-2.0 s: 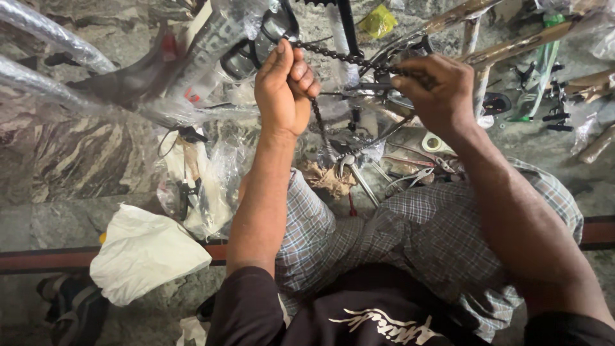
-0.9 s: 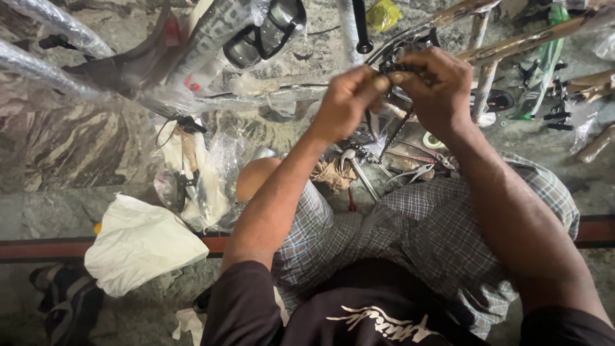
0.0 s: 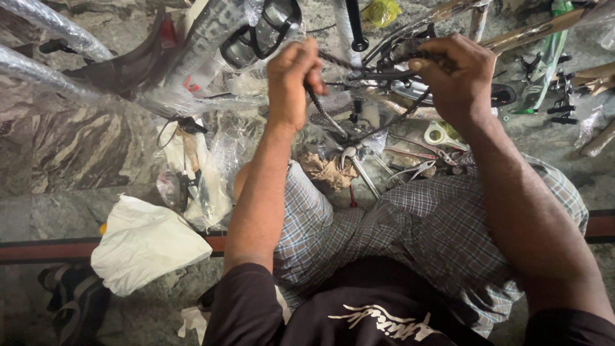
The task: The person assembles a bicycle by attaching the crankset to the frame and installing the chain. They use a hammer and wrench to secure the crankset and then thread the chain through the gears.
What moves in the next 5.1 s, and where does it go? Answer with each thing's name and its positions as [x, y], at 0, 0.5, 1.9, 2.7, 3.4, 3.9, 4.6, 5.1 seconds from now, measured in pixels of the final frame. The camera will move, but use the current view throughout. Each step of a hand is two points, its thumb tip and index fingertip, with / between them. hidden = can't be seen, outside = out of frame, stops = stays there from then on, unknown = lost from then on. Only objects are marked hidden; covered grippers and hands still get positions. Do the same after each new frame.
black bicycle chain: [357, 66] [380, 75] [358, 58] [388, 80] [360, 60] [355, 58] [392, 82] [396, 69]
left hand: [310, 49]/[322, 62] [368, 71]/[379, 89] [258, 44]/[293, 56] [377, 82]/[386, 94] [303, 42]/[315, 52] [285, 40]/[301, 52] [371, 75]/[376, 94] [368, 87]/[365, 83]
right hand: [416, 59]/[422, 57] [385, 78]/[393, 71] [410, 63]/[418, 60] [391, 67]/[397, 65] [389, 84]/[394, 70] [398, 78]/[403, 67] [423, 59]/[424, 56] [438, 53]/[441, 48]

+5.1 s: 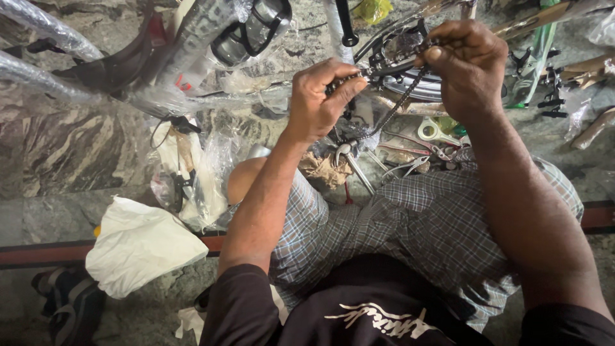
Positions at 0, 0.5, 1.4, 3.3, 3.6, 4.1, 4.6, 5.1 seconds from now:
black bicycle chain: [389, 65] [382, 66] [350, 59] [391, 118] [389, 86] [377, 78] [387, 87] [389, 74]
left hand: [361, 84]/[358, 80] [358, 84]/[353, 77] [285, 42]/[296, 53] [400, 123]/[400, 119] [386, 99]/[392, 91] [373, 80]/[374, 67] [373, 90]/[371, 83] [391, 76]/[396, 59]
right hand: [431, 48]/[434, 43] [423, 55]/[428, 52] [391, 81]/[394, 67] [412, 122]/[409, 120] [397, 102]/[399, 94] [388, 84]/[389, 74] [409, 80]/[409, 73] [397, 101]/[395, 93]

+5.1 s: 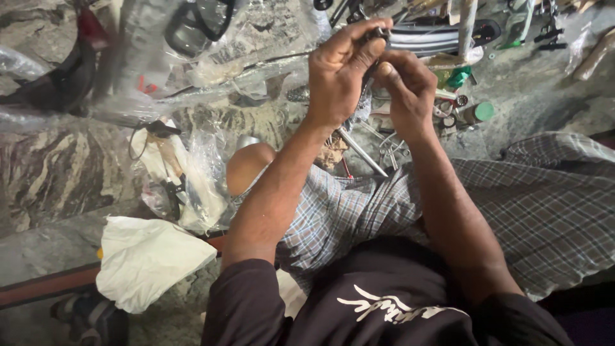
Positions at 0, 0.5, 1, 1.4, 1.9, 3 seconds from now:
black bicycle chain: [375, 40] [376, 55] [389, 87] [371, 80] [350, 84] [359, 98]
steel pliers: [389, 142] [389, 142] [393, 132] [385, 72] [379, 106] [386, 118]
left hand: [378, 44]/[381, 22] [382, 63]/[382, 49] [398, 94]/[399, 77] [375, 85]/[374, 73] [353, 87]/[352, 72] [359, 102]/[362, 89]
right hand: [387, 69]/[383, 61] [406, 132]/[431, 131] [397, 137]/[420, 127] [396, 113]/[387, 109] [394, 147]/[383, 130] [393, 154]/[392, 164]

